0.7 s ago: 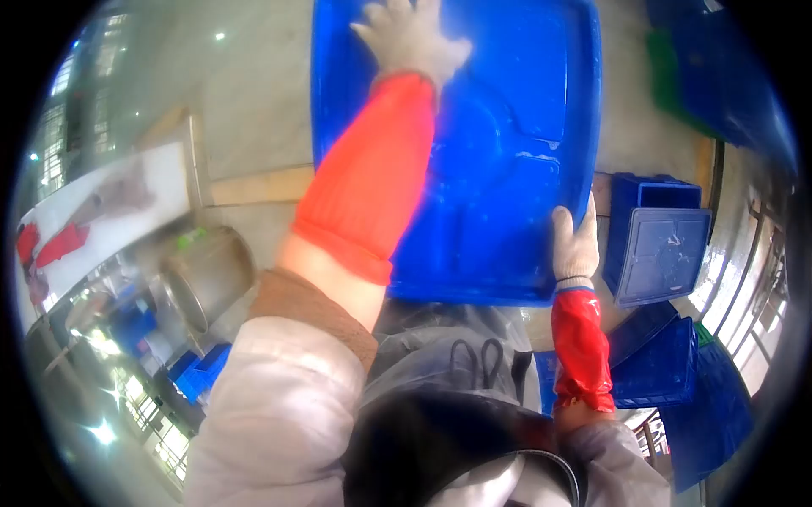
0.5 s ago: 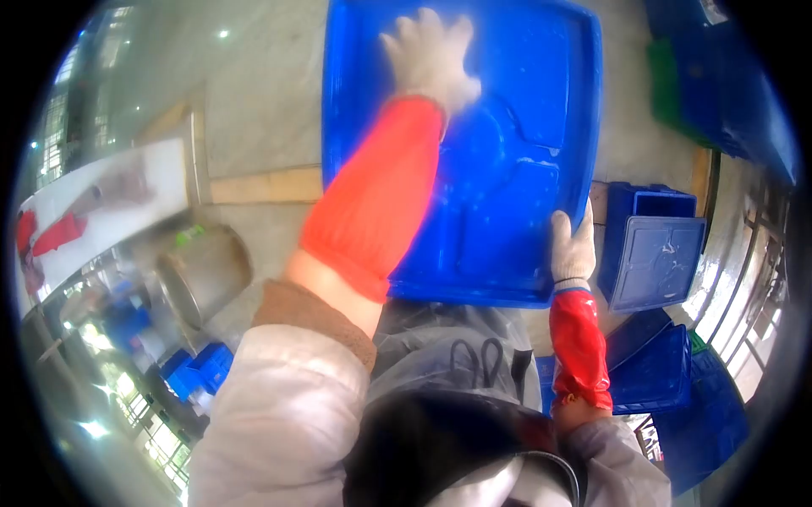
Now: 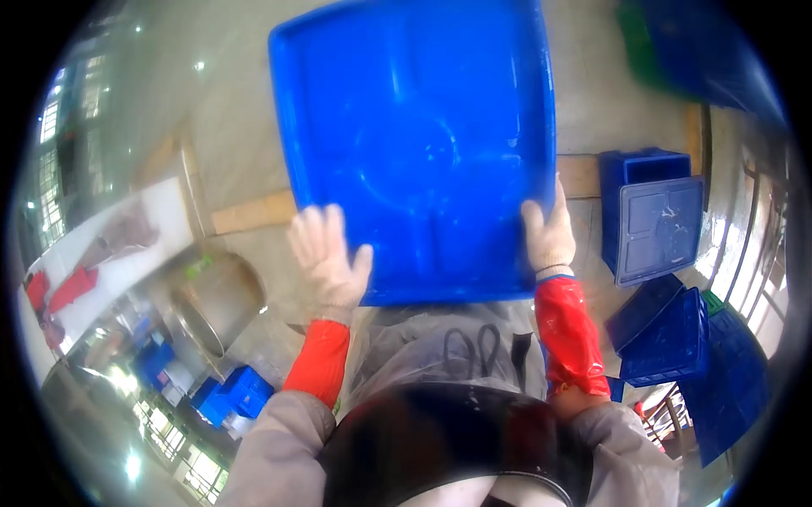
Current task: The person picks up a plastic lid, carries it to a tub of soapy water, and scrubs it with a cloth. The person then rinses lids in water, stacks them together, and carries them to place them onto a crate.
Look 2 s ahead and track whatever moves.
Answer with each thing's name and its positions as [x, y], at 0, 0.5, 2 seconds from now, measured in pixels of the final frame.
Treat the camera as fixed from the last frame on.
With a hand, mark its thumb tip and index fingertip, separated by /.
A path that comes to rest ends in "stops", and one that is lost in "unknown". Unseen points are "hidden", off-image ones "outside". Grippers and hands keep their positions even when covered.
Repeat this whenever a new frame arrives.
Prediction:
blue plastic crate with lid: [416, 152] [415, 113] outside
left hand: [362, 247]/[330, 206] [322, 220]/[309, 209] [486, 180]/[474, 146]
right hand: [529, 202]/[559, 173] [528, 172]/[557, 141] [521, 355]/[543, 345]

